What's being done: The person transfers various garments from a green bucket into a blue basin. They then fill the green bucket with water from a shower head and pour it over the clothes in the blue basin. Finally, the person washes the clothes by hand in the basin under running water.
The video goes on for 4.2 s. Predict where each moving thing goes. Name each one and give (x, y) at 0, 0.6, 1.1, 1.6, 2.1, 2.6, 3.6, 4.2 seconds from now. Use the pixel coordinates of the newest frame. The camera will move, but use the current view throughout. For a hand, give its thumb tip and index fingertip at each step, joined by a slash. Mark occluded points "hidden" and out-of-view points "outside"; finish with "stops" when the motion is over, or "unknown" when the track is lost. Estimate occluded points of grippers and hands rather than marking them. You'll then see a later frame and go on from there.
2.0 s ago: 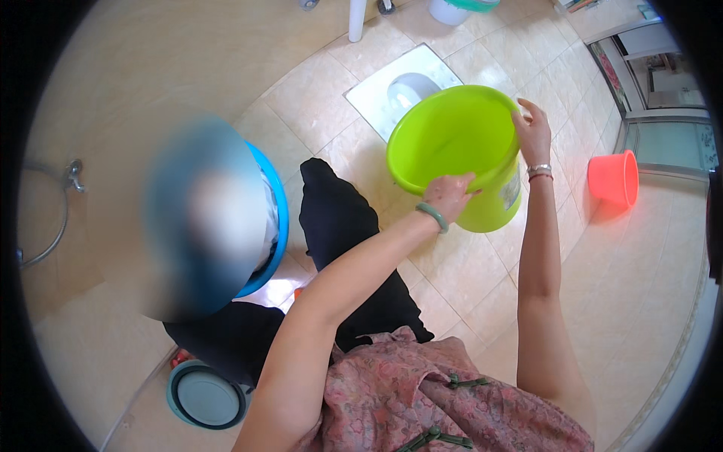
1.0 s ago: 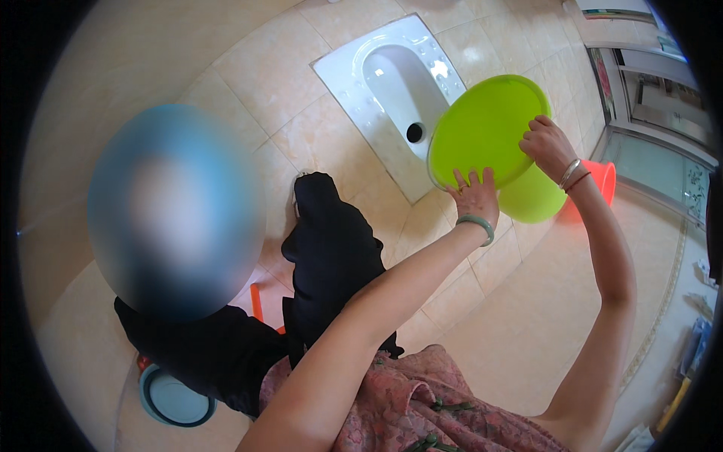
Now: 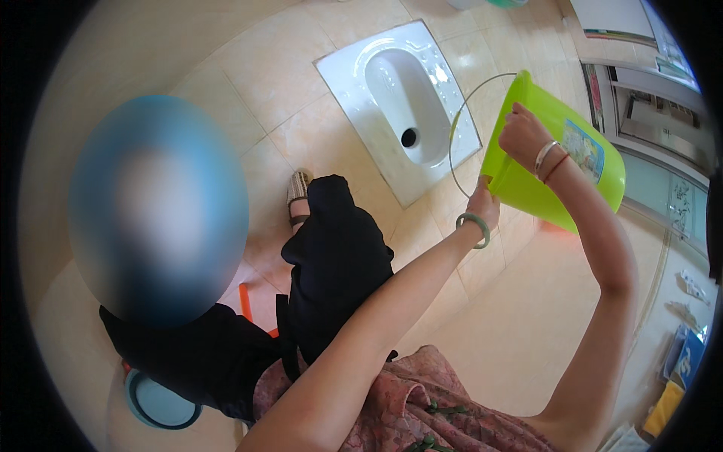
lime green plastic bucket: (551, 156) (420, 48) (79, 242) (66, 319) (61, 314) (58, 317) stops
left hand: (494, 190)/(488, 178) (319, 115)/(275, 74) (67, 248)/(77, 237) unknown
right hand: (513, 140)/(518, 144) (558, 78)/(561, 84) unknown

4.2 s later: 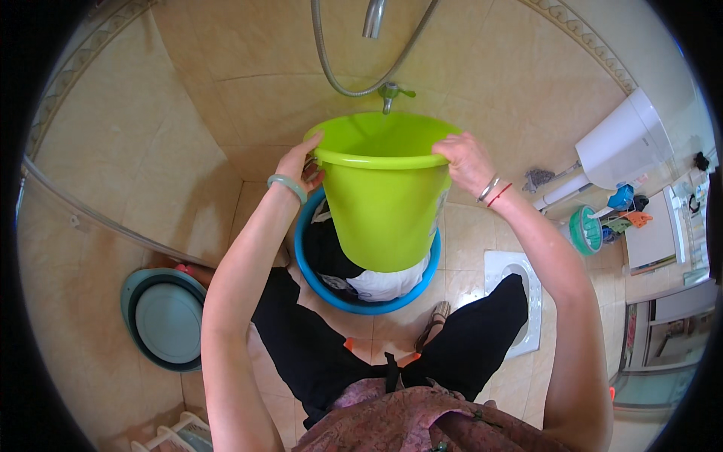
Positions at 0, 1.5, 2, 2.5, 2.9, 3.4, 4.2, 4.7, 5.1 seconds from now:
lime green plastic bucket: (383, 188) (412, 221) (452, 237) (455, 243) (462, 253) (451, 246) (447, 235) (455, 229) (454, 233)
left hand: (319, 134)/(317, 142) (351, 207)/(339, 190) (396, 275)/(371, 227) (401, 283)/(388, 253) (421, 300)/(399, 281) (419, 279)/(424, 267) (407, 239)/(403, 232) (410, 248)/(417, 241) (411, 248)/(418, 246)
right hand: (440, 157)/(444, 160) (485, 212)/(480, 212) (497, 301)/(497, 299) (505, 283)/(508, 284) (517, 266)/(520, 267) (498, 251)/(501, 253) (477, 234)/(477, 234) (441, 291)/(435, 274) (427, 289)/(428, 285)

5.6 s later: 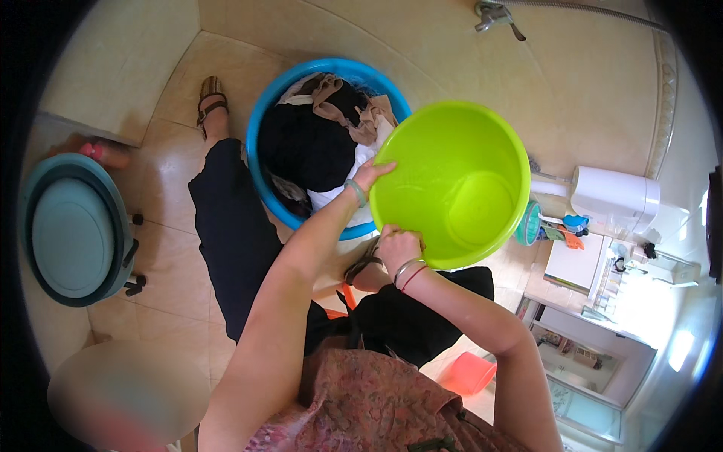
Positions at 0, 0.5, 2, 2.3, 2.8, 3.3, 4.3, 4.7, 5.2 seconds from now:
lime green plastic bucket: (451, 184) (451, 179) (475, 197) (476, 204) (468, 186) (460, 174) stops
left hand: (394, 163)/(396, 156) (392, 160)/(397, 161) (422, 188)/(426, 168) (449, 182)/(455, 160) (450, 172)/(452, 150) (436, 159)/(432, 143) (356, 107)/(355, 89) (340, 119)/(332, 109) (337, 130)/(326, 122)
right hand: (393, 242)/(400, 229) (385, 236)/(390, 225) (449, 244)/(448, 242) (449, 246)/(448, 240) (447, 224)/(446, 219) (444, 216)/(444, 206) (367, 116)/(374, 101) (346, 123)/(346, 112) (347, 130)/(343, 132)

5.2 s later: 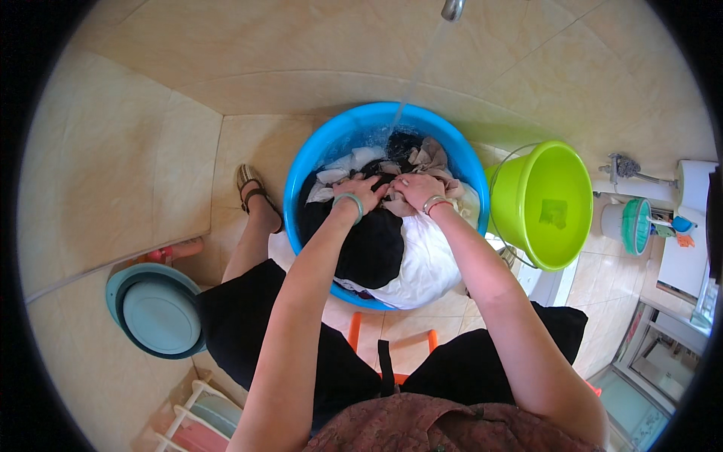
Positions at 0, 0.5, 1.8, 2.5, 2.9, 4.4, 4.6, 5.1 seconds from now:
small tan garment: (395, 200) (400, 200) (400, 200) (381, 188) (398, 181) (378, 169) (378, 173) (381, 165)
left hand: (386, 186)/(377, 176) (390, 192)/(380, 182) (391, 175)/(392, 181) (380, 189)/(376, 179) (405, 160)/(401, 147) (379, 165)/(366, 150) (378, 169)/(370, 152) (365, 147)/(380, 151)
right hand: (398, 184)/(398, 183) (405, 185)/(405, 187) (438, 211)/(449, 179) (451, 187)/(454, 180) (442, 189)/(449, 185) (388, 164)/(387, 155) (388, 162)/(387, 161) (387, 160)/(387, 153)

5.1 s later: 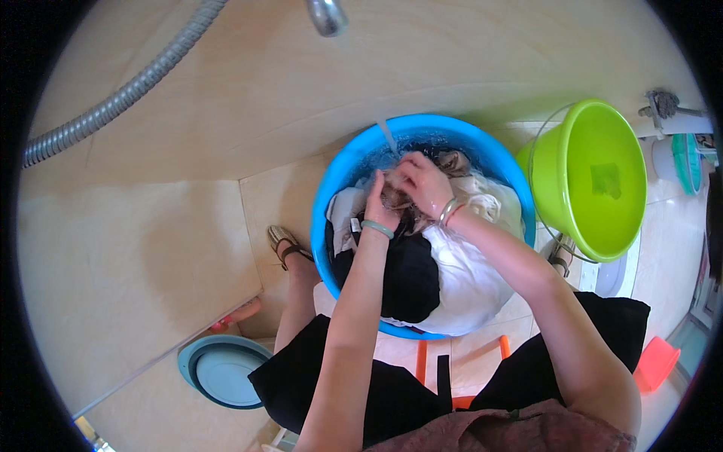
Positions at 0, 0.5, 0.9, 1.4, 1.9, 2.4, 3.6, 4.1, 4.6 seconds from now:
small tan garment: (395, 192) (403, 197) (410, 193) (401, 198) (391, 190) (400, 189) (393, 180) (407, 191) (395, 182)
left hand: (379, 173)/(396, 171) (386, 186)/(401, 175) (386, 176)/(396, 170) (391, 189)/(380, 173) (366, 181)/(386, 176) (382, 182)/(402, 175) (377, 165)/(394, 163) (384, 179)/(403, 175) (392, 172)/(374, 157)
right hand: (403, 181)/(400, 175) (372, 220)/(384, 217) (420, 154)/(425, 154) (411, 182)/(411, 176) (380, 220)/(375, 215) (372, 207)/(379, 211) (399, 197)/(394, 187) (376, 217)/(386, 219) (418, 172)/(417, 162)

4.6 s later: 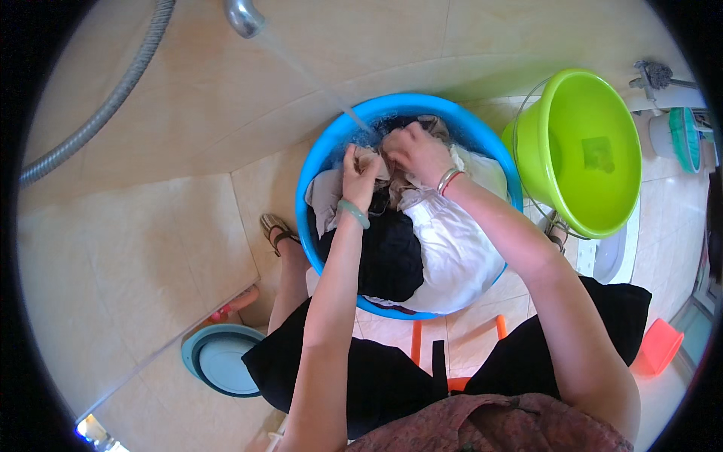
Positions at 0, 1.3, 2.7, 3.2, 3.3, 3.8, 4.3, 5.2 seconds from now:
small tan garment: (377, 165) (412, 199) (392, 222) (467, 188) (524, 166) (555, 174) (555, 174) hidden
small cream garment: (452, 162) (452, 162) (452, 162) (452, 162) (452, 162) (452, 162) (415, 160) (387, 164)
left hand: (373, 156)/(356, 142) (383, 160)/(406, 156) (370, 181)/(388, 202) (419, 171)/(425, 135) (486, 161)/(479, 122) (437, 181)/(439, 167) (395, 182)/(390, 167) (376, 166)/(361, 151)
right hand: (398, 154)/(397, 144) (427, 157)/(409, 152) (382, 227)/(399, 235) (483, 184)/(482, 169) (541, 164)/(538, 154) (563, 158)/(573, 146) (433, 160)/(439, 148) (408, 162)/(412, 140)

